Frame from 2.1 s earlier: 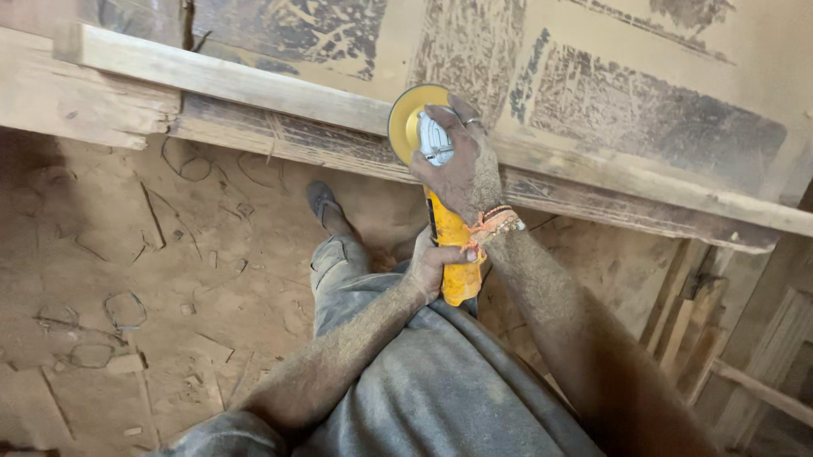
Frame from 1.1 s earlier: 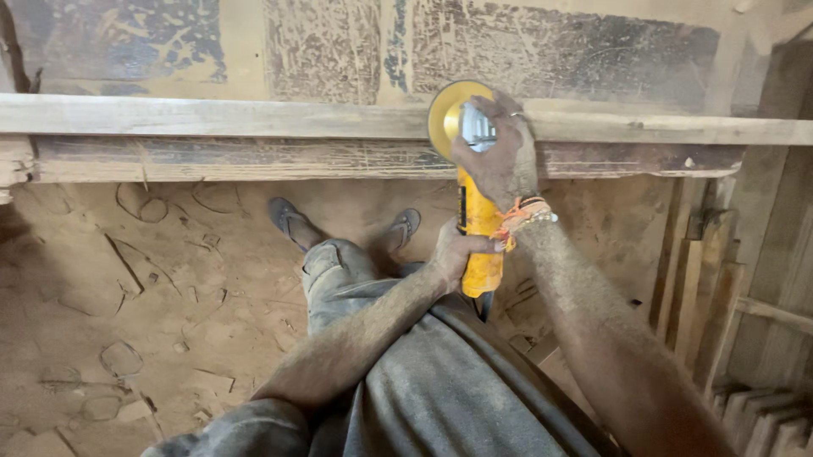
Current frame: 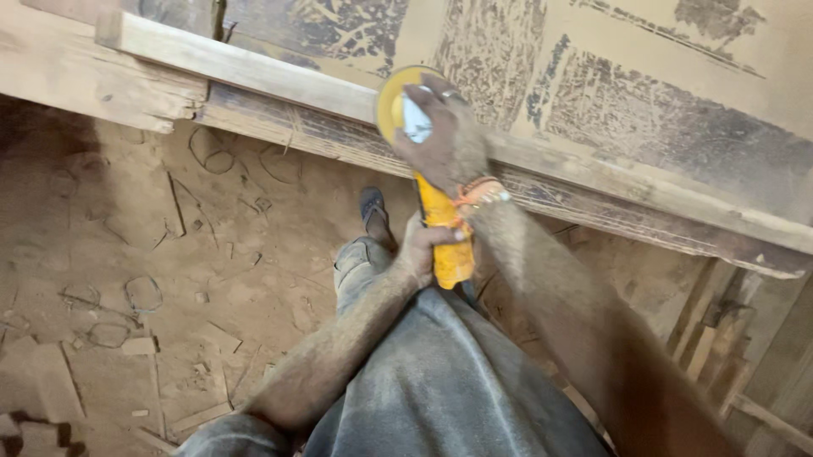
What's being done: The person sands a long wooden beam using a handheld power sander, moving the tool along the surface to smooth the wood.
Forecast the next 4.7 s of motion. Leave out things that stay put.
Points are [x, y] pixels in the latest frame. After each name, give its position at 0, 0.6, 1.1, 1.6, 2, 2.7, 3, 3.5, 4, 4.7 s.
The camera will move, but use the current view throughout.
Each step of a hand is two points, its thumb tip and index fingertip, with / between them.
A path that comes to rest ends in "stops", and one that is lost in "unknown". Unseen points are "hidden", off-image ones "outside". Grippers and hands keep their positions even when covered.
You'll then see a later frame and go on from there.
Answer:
yellow handheld power sander: [433, 178] [428, 172] [528, 194] [611, 217] [674, 233] [608, 210] [520, 175] [565, 198] [606, 214] [718, 236]
left hand: [458, 235]/[460, 210] [452, 224]/[457, 196] [540, 251]/[543, 236] [614, 275]/[614, 254] [679, 288]/[677, 269] [619, 267]/[622, 247] [538, 225]/[541, 203] [580, 248]/[586, 231] [616, 266]/[619, 245] [724, 292]/[722, 277]
right hand: [398, 134]/[411, 89] [389, 124]/[403, 74] [510, 144]/[527, 101] [602, 166]/[624, 130] [667, 182]/[692, 151] [604, 175]/[630, 137] [498, 138]/[525, 90] [545, 157]/[583, 112] [595, 175]/[631, 132] [734, 200]/[757, 174]

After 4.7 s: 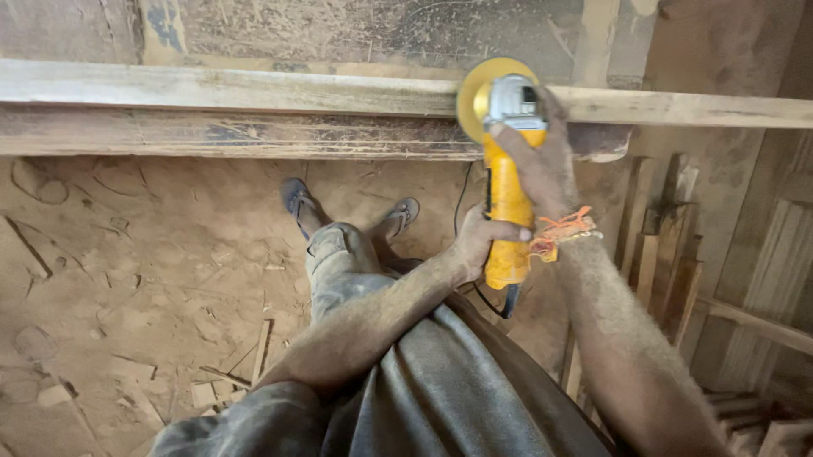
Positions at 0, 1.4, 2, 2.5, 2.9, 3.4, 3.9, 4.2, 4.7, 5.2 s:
yellow handheld power sander: [509, 175] [260, 179] [385, 187] [476, 186] [531, 177] [423, 195] [243, 203] [302, 201] [400, 195] [508, 189]
left hand: [523, 234]/[527, 217] [306, 232]/[313, 211] [420, 243]/[421, 219] [499, 247]/[501, 225] [546, 238]/[545, 215] [451, 255]/[455, 232] [287, 249]/[295, 213] [346, 249]/[354, 224] [436, 247]/[445, 215] [538, 251]/[544, 223]
right hand: [501, 135]/[539, 98] [203, 146]/[198, 84] [341, 143]/[354, 89] [448, 139]/[467, 91] [515, 120]/[541, 81] [394, 165]/[433, 112] [169, 189]/[203, 107] [233, 177]/[273, 100] [350, 171]/[389, 97] [478, 158]/[515, 96]

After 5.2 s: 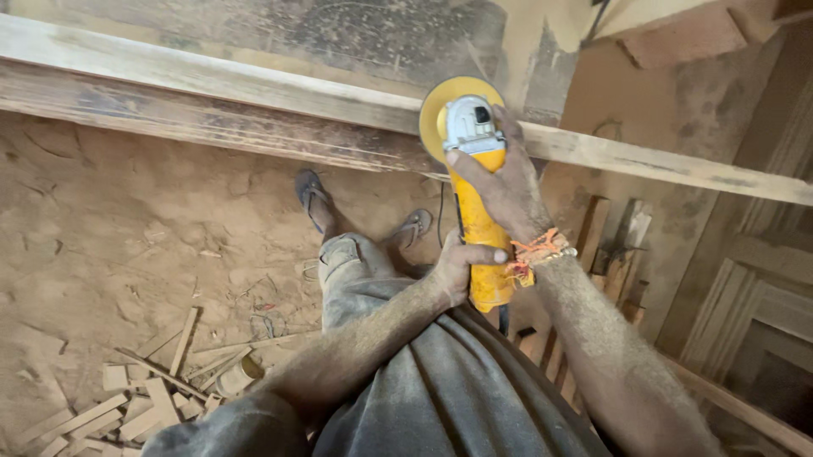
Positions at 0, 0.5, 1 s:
yellow handheld power sander: [479, 194] [520, 199] [408, 175]
left hand: [499, 257]/[508, 232] [531, 261]/[530, 241] [438, 235]/[440, 204]
right hand: [454, 158]/[495, 108] [511, 154]/[543, 109] [376, 135]/[388, 80]

